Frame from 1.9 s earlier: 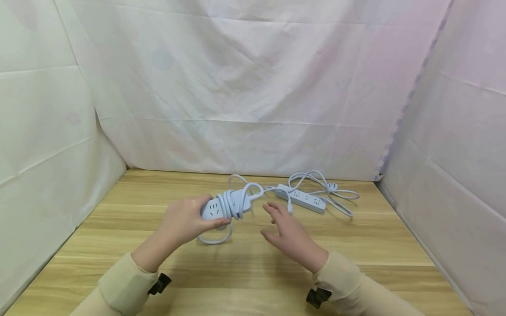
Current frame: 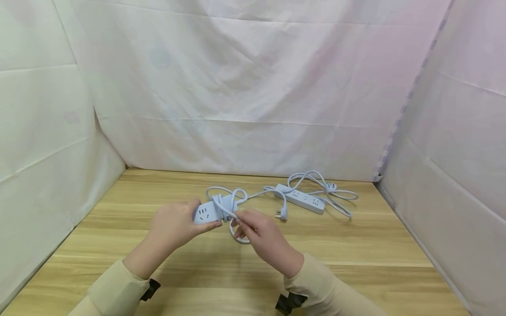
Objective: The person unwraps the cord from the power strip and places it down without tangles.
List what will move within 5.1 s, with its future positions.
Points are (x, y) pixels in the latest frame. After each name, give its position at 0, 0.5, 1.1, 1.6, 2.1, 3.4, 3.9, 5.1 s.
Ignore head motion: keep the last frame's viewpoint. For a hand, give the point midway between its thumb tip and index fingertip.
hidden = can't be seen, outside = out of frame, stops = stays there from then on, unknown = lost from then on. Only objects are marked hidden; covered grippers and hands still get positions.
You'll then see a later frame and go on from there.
white power strip with cord: (209, 212) (205, 223) (213, 235) (213, 231) (204, 222) (196, 216) (193, 221) (201, 226)
left hand: (206, 223) (203, 236) (214, 246) (221, 238) (211, 228) (202, 222) (200, 231) (210, 237)
right hand: (232, 224) (236, 215) (248, 209) (256, 214) (261, 221) (274, 224) (275, 201) (285, 183)

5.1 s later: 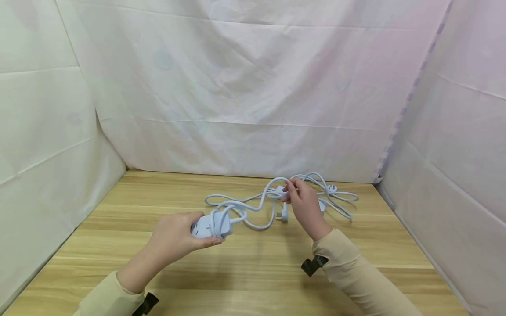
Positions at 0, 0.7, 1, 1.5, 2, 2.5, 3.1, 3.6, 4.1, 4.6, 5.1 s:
white power strip with cord: (202, 228) (203, 214) (206, 212) (207, 216) (198, 209) (195, 206) (196, 212) (197, 219) (198, 224) (203, 224) (211, 228)
left hand: (211, 239) (213, 222) (216, 221) (216, 225) (208, 215) (203, 212) (202, 222) (204, 227) (209, 231) (213, 232) (222, 237)
right hand: (286, 184) (269, 190) (253, 198) (256, 201) (259, 221) (260, 235) (260, 232) (261, 212) (270, 197) (259, 199) (253, 211)

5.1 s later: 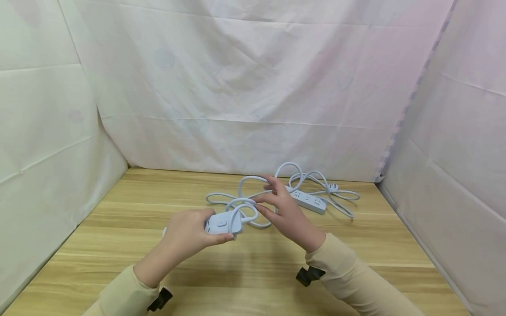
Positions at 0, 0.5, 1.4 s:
white power strip with cord: (213, 225) (210, 221) (201, 215)
left hand: (224, 234) (222, 228) (210, 224)
right hand: (255, 208) (260, 215) (286, 209)

